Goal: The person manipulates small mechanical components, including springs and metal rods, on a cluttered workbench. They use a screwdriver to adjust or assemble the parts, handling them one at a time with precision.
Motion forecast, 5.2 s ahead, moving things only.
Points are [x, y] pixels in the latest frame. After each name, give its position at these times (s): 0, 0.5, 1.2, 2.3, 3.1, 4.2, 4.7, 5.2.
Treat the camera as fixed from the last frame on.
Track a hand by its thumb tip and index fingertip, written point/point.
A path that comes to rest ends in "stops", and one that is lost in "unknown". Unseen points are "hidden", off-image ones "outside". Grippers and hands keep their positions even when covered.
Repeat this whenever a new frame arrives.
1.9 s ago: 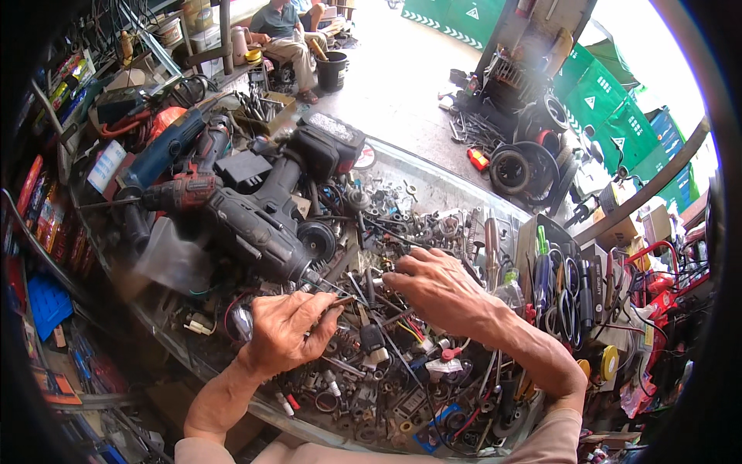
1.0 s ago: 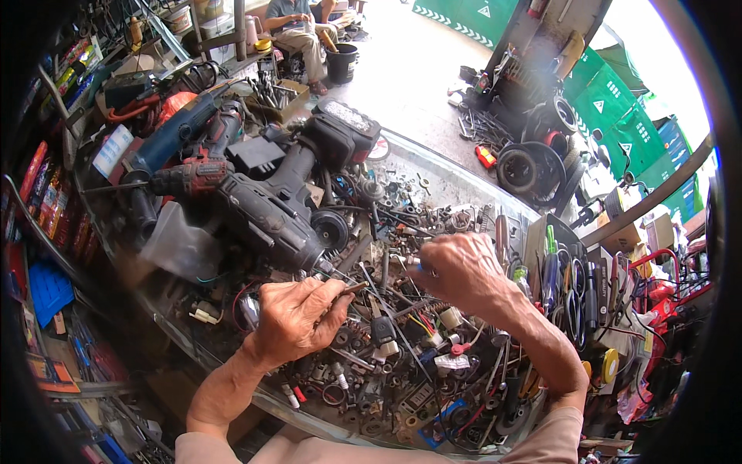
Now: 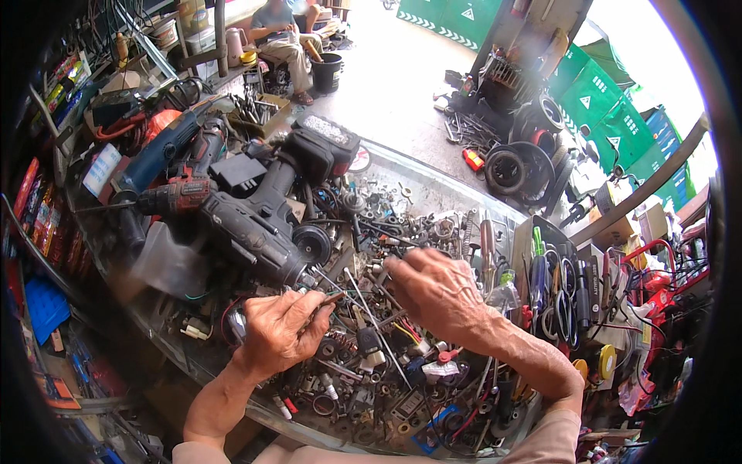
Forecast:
small brownish metal bolt: [333, 298] [339, 304] [338, 302] [341, 303] [353, 304] [418, 353] [421, 359] [424, 361]
small silver metal fitting: hidden hidden hidden hidden [406, 324] hidden hidden [431, 368]
left hand: [327, 307]/[323, 295] [330, 310]/[331, 301] [331, 311]/[328, 298] [334, 313]/[327, 300] [344, 312]/[342, 298] [394, 364]/[420, 352] [399, 369]/[418, 358] [401, 370]/[420, 353]
right hand: [395, 290]/[392, 259] [359, 320]/[373, 266] [418, 244]/[417, 239] [406, 225]/[412, 225] [421, 329]/[420, 314] [425, 367]/[431, 357] [426, 372]/[431, 364] [427, 374]/[436, 363]

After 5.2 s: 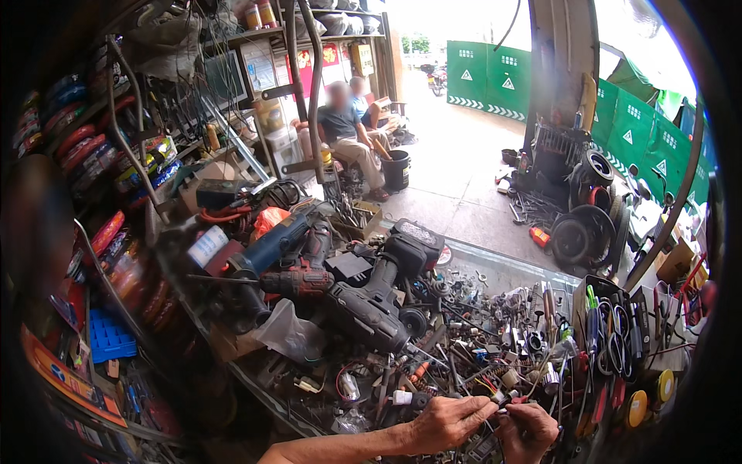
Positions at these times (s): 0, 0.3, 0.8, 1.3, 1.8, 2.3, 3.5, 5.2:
right hand: [501, 416]/[508, 405] [499, 416]/[506, 407] [499, 414]/[504, 411] [498, 416]/[502, 419] [496, 417]/[500, 416] [502, 417]/[514, 420] [509, 413]/[508, 409] [487, 414]/[495, 401]

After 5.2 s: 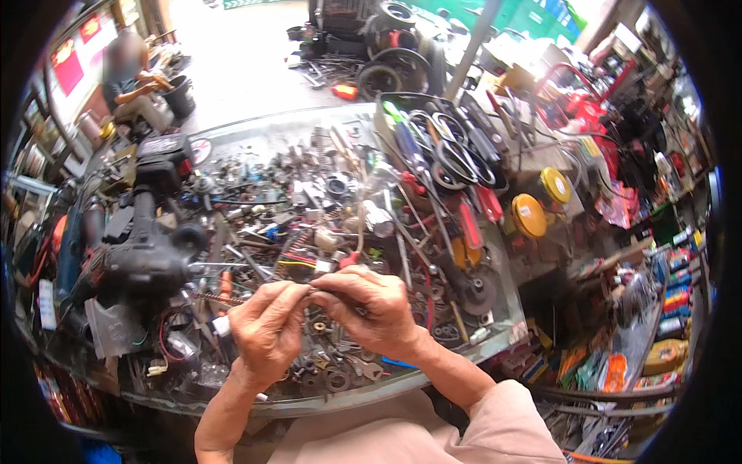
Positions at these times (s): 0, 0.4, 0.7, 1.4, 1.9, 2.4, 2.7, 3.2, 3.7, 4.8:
small brownish metal bolt: [310, 290] [307, 294] [307, 295] [306, 296] [318, 296] [313, 292] [308, 292] [305, 310] [264, 269] [234, 360]
small silver metal fitting: [315, 289] hidden hidden hidden hidden hidden [313, 290] [314, 308] hidden hidden
left hand: [303, 298]/[303, 284] [306, 300]/[302, 289] [306, 302]/[308, 291] [307, 302]/[309, 290] [317, 303]/[318, 289] [301, 307]/[308, 289] [292, 311]/[301, 291] [297, 316]/[299, 307] [260, 283]/[255, 270] [238, 366]/[237, 353]
right hand: [317, 298]/[314, 280] [311, 305]/[317, 288] [309, 299]/[327, 294] [310, 295]/[332, 299] [316, 297]/[337, 302] [310, 300]/[325, 303] [314, 300]/[325, 303] [320, 315]/[320, 306] [324, 310]/[321, 297] [310, 314]/[295, 301]

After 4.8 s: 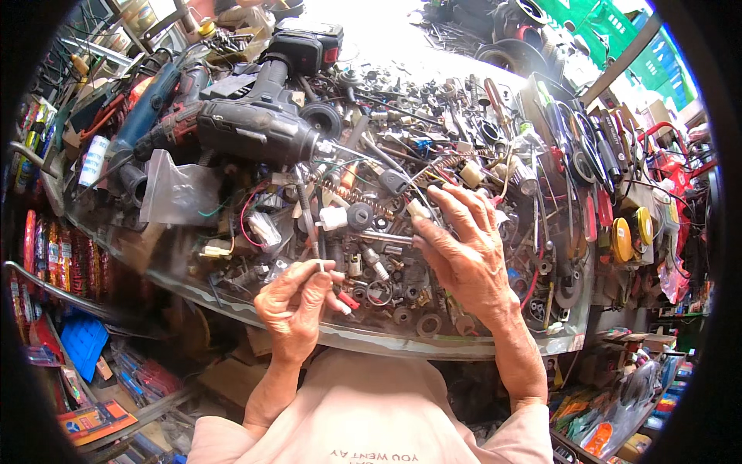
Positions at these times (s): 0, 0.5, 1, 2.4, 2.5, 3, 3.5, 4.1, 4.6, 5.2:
small brownish metal bolt: [322, 267] [315, 271] [338, 271] [341, 266] [340, 265] [332, 264] [324, 266] [330, 267] [334, 271] [346, 156]
left hand: [325, 276]/[328, 261] [321, 278]/[323, 263] [339, 280]/[340, 267] [342, 273]/[341, 261] [344, 274]/[337, 261] [337, 275]/[330, 264] [331, 273]/[324, 263] [333, 276]/[327, 268] [337, 280]/[331, 269] [345, 171]/[344, 153]
right hand: [424, 244]/[420, 223] [455, 341]/[436, 316] [390, 316]/[370, 293] [371, 243]/[360, 205] [369, 244]/[355, 204] [355, 236]/[352, 201] [344, 252]/[355, 216] [425, 245]/[426, 222] [422, 261]/[420, 240] [418, 269]/[417, 247]

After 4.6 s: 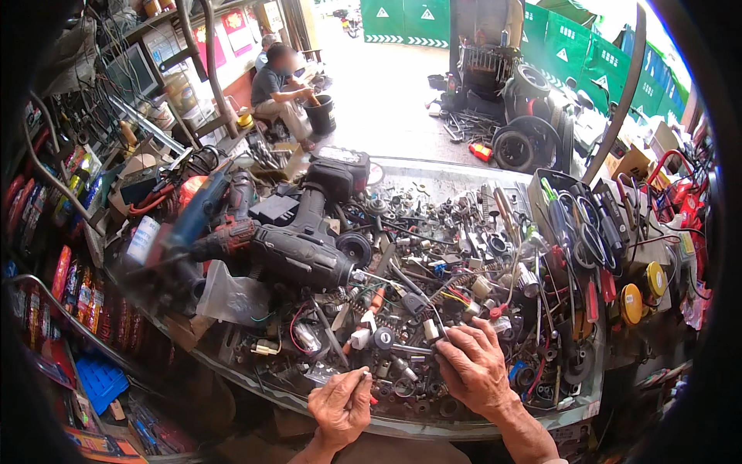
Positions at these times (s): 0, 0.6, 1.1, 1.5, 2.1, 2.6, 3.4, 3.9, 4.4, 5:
small brownish metal bolt: [366, 371] [376, 290] [407, 289] [435, 311] [413, 299] [440, 316] [437, 296] [422, 293] [429, 289] [432, 297]
left hand: [368, 379]/[363, 370] [376, 300]/[375, 288] [410, 303]/[411, 289] [415, 321]/[428, 306] [404, 308]/[411, 293] [424, 329]/[436, 306] [416, 315]/[428, 289] [410, 303]/[417, 286] [413, 300]/[421, 285] [420, 305]/[427, 291]
right hand: [442, 362]/[440, 345] [438, 369]/[436, 353] [437, 372]/[436, 356] [440, 371]/[439, 356] [471, 338]/[477, 328] [455, 349]/[464, 326] [463, 345]/[469, 335] [473, 341]/[478, 336] [461, 296]/[458, 292] [453, 343]/[453, 340]

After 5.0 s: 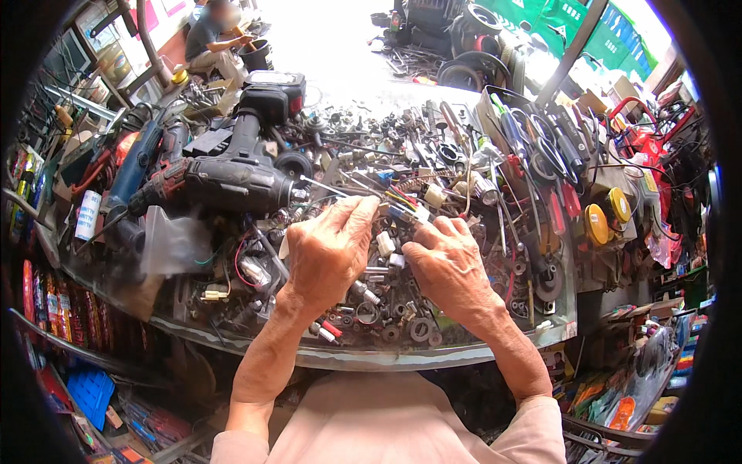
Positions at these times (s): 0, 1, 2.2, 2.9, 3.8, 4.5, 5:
small brownish metal bolt: [381, 205] [377, 207] [381, 211] [373, 200] [388, 227] [408, 243] [409, 245]
left hand: [369, 216]/[374, 199] [363, 217]/[371, 199] [369, 220]/[376, 203] [361, 210]/[363, 194] [388, 242]/[391, 228] [388, 260]/[403, 235] [397, 257]/[402, 235]
right hand: [412, 258]/[411, 256] [500, 313]/[510, 302] [464, 269]/[470, 267] [435, 248]/[435, 239] [432, 251]/[434, 241] [412, 251]/[412, 230] [408, 259]/[411, 233]

